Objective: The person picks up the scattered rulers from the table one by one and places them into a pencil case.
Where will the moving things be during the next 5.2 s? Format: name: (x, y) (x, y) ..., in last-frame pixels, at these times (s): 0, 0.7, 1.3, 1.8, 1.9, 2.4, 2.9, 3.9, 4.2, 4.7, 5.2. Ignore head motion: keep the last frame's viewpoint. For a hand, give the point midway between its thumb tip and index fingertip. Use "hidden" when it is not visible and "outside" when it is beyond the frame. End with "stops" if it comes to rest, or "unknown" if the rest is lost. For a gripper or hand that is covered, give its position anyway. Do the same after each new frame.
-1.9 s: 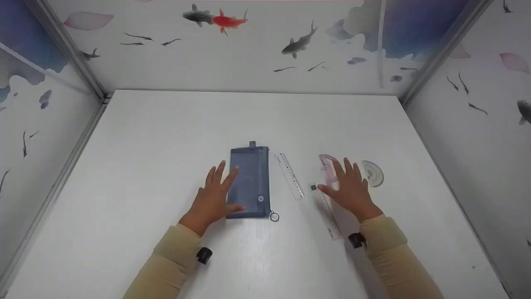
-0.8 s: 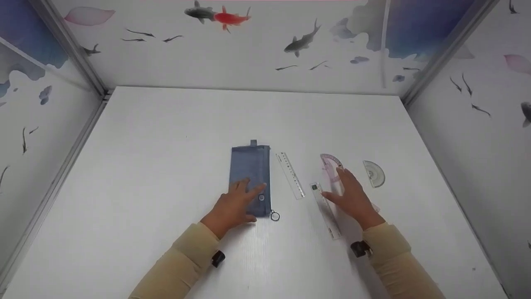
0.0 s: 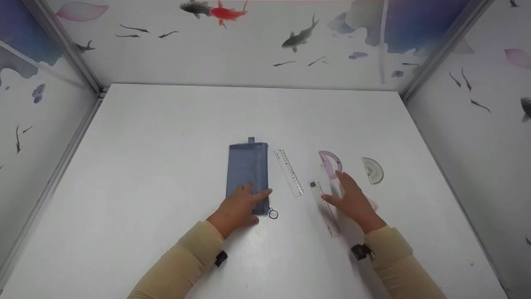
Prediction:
clear ruler with dark square label: (325, 208) (325, 208) (325, 208) (325, 208) (325, 208) (324, 208) (323, 207) (322, 206) (323, 200) (317, 182) (305, 172)
right hand: (332, 184) (333, 190) (335, 199) (331, 207) (331, 207) (330, 208) (332, 208) (331, 207) (332, 199) (325, 180) (312, 172)

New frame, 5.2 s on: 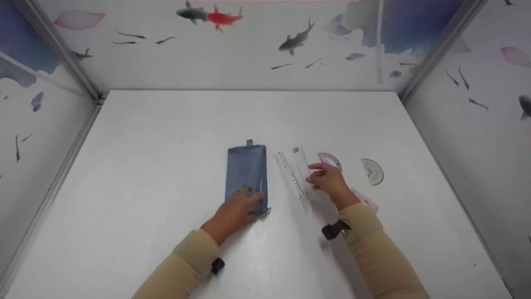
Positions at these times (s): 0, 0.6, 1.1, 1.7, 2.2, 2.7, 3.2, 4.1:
clear ruler with dark square label: (304, 174) (290, 172) (277, 175) (267, 177) (258, 178) (248, 181) (238, 183) hidden
right hand: (311, 174) (298, 171) (285, 172) (276, 173) (271, 174) (267, 175) (265, 175) (276, 166)

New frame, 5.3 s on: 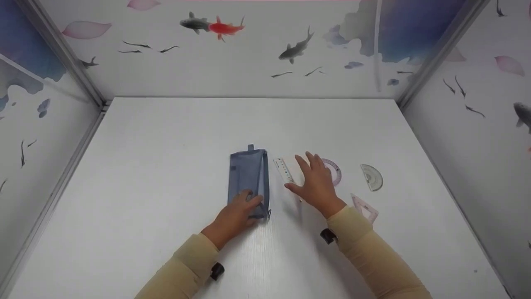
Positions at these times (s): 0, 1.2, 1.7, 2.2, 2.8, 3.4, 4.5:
right hand: (295, 171) (325, 176) (338, 180) (348, 182) (358, 189) (363, 195) (368, 205)

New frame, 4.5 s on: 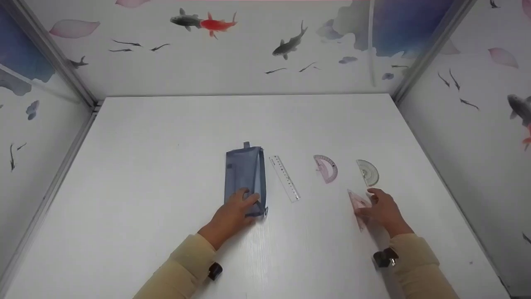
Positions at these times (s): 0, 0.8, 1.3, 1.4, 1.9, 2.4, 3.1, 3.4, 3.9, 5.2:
pink triangle set square: (359, 208) (360, 208) (359, 209) (359, 209) (360, 206) (357, 204) (347, 194) (342, 189) (334, 179) (304, 172)
right hand: (364, 200) (364, 205) (362, 206) (362, 206) (363, 203) (360, 200) (350, 185) (346, 180) (340, 170) (307, 163)

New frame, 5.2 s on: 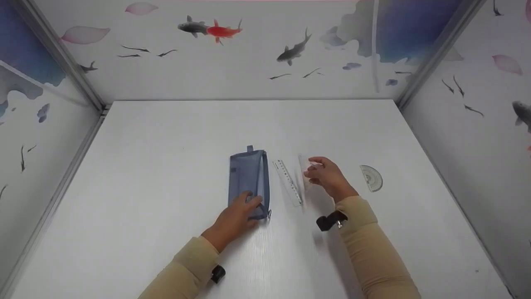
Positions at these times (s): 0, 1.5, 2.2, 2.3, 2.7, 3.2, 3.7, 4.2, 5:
pink triangle set square: (307, 177) (267, 182) (258, 184) (257, 183) hidden hidden hidden hidden hidden
right hand: (310, 167) (273, 173) (265, 176) (264, 177) (263, 178) (265, 178) (268, 175) (272, 170) (277, 168)

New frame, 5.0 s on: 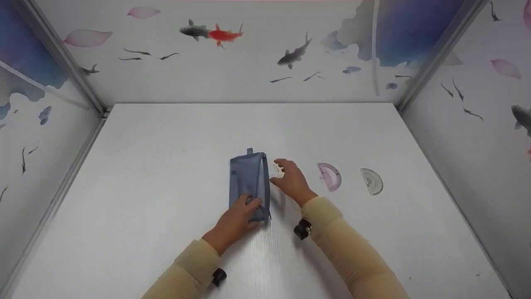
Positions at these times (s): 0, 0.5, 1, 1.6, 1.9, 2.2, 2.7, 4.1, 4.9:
right hand: (277, 171) (286, 171) (299, 169) (317, 166) (329, 165) (340, 164) (352, 165) unknown

